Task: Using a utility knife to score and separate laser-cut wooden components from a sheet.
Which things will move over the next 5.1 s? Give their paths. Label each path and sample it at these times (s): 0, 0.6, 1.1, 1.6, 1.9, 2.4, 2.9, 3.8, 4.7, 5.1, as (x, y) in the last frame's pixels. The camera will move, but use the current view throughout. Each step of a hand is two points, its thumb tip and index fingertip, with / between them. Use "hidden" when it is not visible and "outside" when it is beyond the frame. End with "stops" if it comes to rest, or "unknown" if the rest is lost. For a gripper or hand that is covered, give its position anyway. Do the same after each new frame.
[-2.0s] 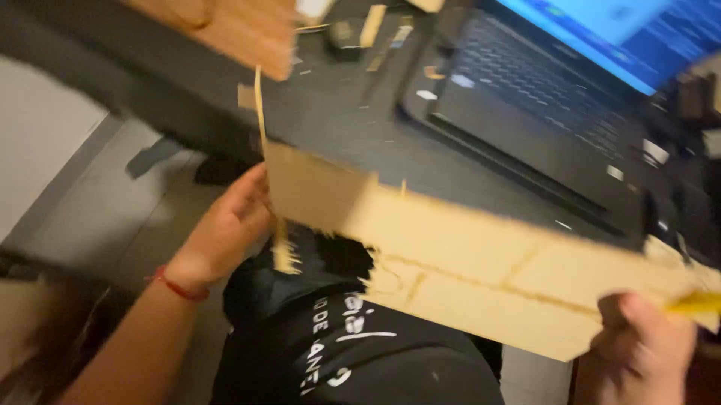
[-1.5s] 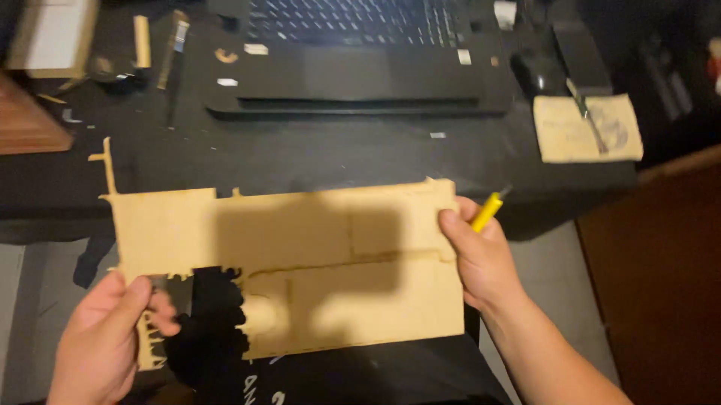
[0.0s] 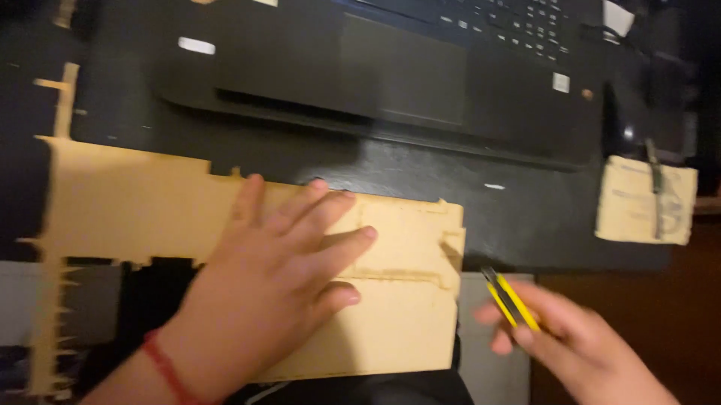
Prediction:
laser-cut wooden sheet: (257, 268) (255, 263) (252, 265) (244, 265) (242, 264) (239, 266) (235, 263) (234, 263) (249, 327) (252, 343)
yellow utility knife: (510, 301) (478, 261) (427, 213) hidden hidden hidden hidden (457, 191) (529, 306) (542, 321)
left hand: (356, 298)/(368, 239) (355, 297)/(366, 240) (353, 299)/(362, 238) (350, 296)/(360, 238) (348, 297)/(359, 238) (350, 299)/(358, 236) (345, 293)/(359, 237) (349, 294)/(360, 240) (407, 304)/(341, 298) (391, 307)/(345, 332)
right hand: (512, 326)/(486, 303) (500, 288)/(472, 248) (438, 226)/(415, 190) (427, 219)/(387, 193) (424, 217)/(385, 191) (424, 219)/(384, 192) (448, 230)/(384, 192) (462, 208)/(446, 164) (478, 319)/(474, 313) (482, 319)/(467, 287)

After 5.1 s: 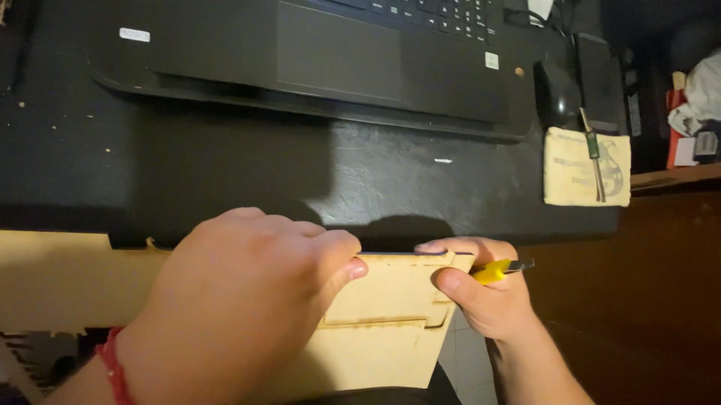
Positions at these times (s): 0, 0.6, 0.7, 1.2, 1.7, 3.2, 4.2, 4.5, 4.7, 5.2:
laser-cut wooden sheet: (214, 315) (220, 355) (218, 361) (204, 386) (211, 401) (220, 404) outside outside outside outside
yellow utility knife: (493, 271) (509, 297) (519, 307) (533, 331) (480, 350) (478, 349) (520, 355) (534, 368) (529, 359) (528, 366)
left hand: (348, 267)/(306, 295) (363, 289)/(303, 315) (366, 296)/(304, 322) (371, 311)/(326, 346) (380, 315)/(325, 359) (388, 321)/(336, 365) (404, 361)/(392, 378) outside outside/(411, 393) (405, 379)/(405, 368)
right hand: (440, 277)/(426, 252) (450, 303)/(454, 323) (464, 317)/(440, 322) (479, 344)/(449, 327) (528, 366)/(493, 331) (544, 348)/(486, 325) (456, 386)/(425, 344) (465, 386)/(448, 347) (462, 374)/(458, 339) (459, 377)/(443, 334)

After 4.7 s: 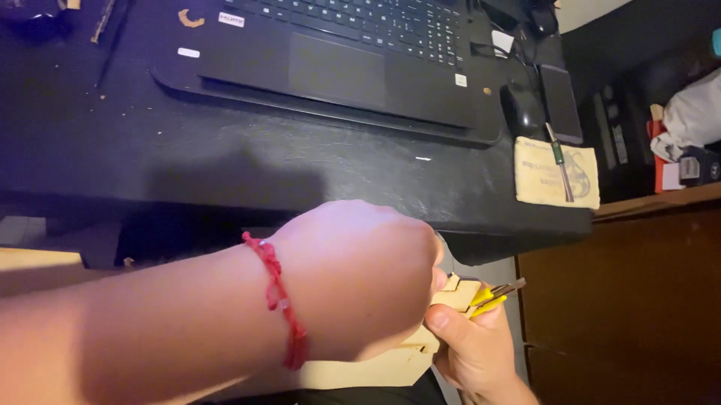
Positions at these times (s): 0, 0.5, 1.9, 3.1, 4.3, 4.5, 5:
laser-cut wooden sheet: (214, 337) (221, 346) (223, 285) (219, 227) stops
yellow utility knife: (487, 300) (486, 305) hidden (359, 199) (362, 207) stops
left hand: (395, 315)/(385, 314) (381, 305)/(383, 304) (297, 238)/(298, 247) (310, 213)/(316, 174) stops
right hand: (431, 313)/(431, 291) (428, 314)/(418, 287) (422, 264)/(412, 239) (378, 207)/(354, 185) (407, 203)/(361, 190) stops

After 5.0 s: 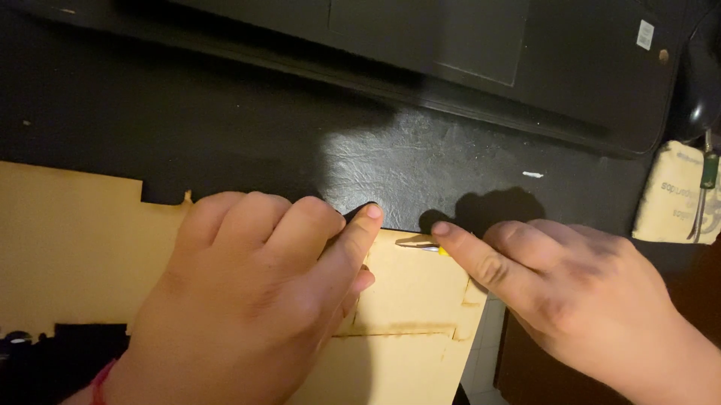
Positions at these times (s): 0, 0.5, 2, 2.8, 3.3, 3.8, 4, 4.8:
yellow utility knife: (442, 251) (447, 254) (454, 258) (463, 259) (472, 259) (441, 258) (432, 251) (432, 254)
left hand: (356, 276)/(371, 215) (354, 269)/(371, 213) (359, 259)/(377, 216) (353, 257)/(376, 219) (351, 251)/(378, 218) (353, 261)/(377, 216) (361, 272)/(375, 215) (359, 270)/(372, 214)
right hand: (512, 250)/(445, 227) (526, 256)/(454, 231) (489, 261)/(459, 236) (522, 253)/(471, 236) (505, 257)/(474, 235) (479, 258)/(445, 235) (470, 257)/(435, 228) (488, 257)/(439, 230)

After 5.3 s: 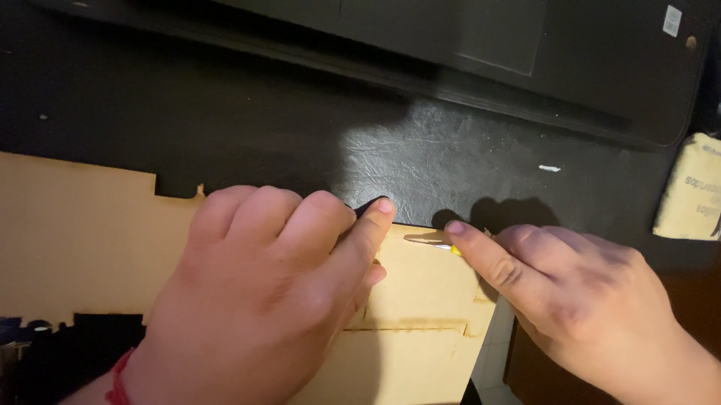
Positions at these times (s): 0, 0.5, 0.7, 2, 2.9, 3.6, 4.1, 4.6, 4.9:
laser-cut wooden sheet: (216, 307) (216, 307) (217, 308) (217, 306) (229, 332) (226, 341) (254, 366) (264, 397) outside
yellow utility knife: (454, 250) (461, 254) (463, 255) (491, 256) (568, 196) stops
left hand: (369, 263)/(384, 208) (364, 249)/(387, 210) (361, 255)/(384, 210) (370, 259)/(383, 205) (355, 245)/(342, 280) (336, 258)/(346, 275) (399, 248)/(330, 286) (513, 314)/(417, 328) (512, 320)/(416, 336)
right hand: (515, 253)/(461, 227) (532, 251)/(468, 231) (537, 253)/(472, 232) (569, 256)/(497, 233) (403, 231)/(455, 256) (419, 229)/(493, 267) (534, 335)/(459, 305) (553, 356)/(500, 369) (569, 373)/(493, 367)

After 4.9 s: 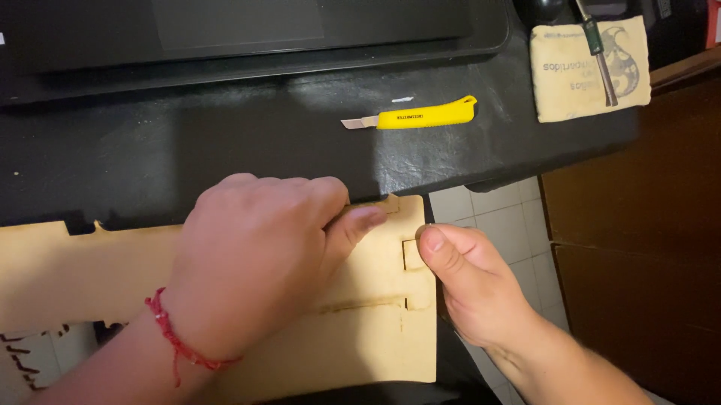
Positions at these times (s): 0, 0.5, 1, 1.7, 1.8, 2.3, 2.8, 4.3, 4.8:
laser-cut wooden sheet: (194, 309) (202, 308) (209, 312) (213, 320) (204, 317) (195, 330) (155, 360) (225, 352) (214, 336)
small notched wooden panel: hidden hidden hidden (374, 306) (374, 300) (361, 279) (367, 279) hidden hidden
left hand: (376, 214)/(299, 244) (382, 213)/(305, 247) (385, 222)/(307, 251) (382, 222)/(313, 265) (380, 216)/(314, 266) (350, 205)/(296, 250) (332, 208)/(260, 257) (292, 236)/(307, 200) (280, 242)/(297, 202)
right hand: (426, 236)/(390, 261) (398, 314)/(407, 310) (451, 277)/(454, 305) (449, 260)/(435, 316) (438, 263)/(426, 303) (388, 343)/(391, 314) (411, 312)/(409, 299) unknown

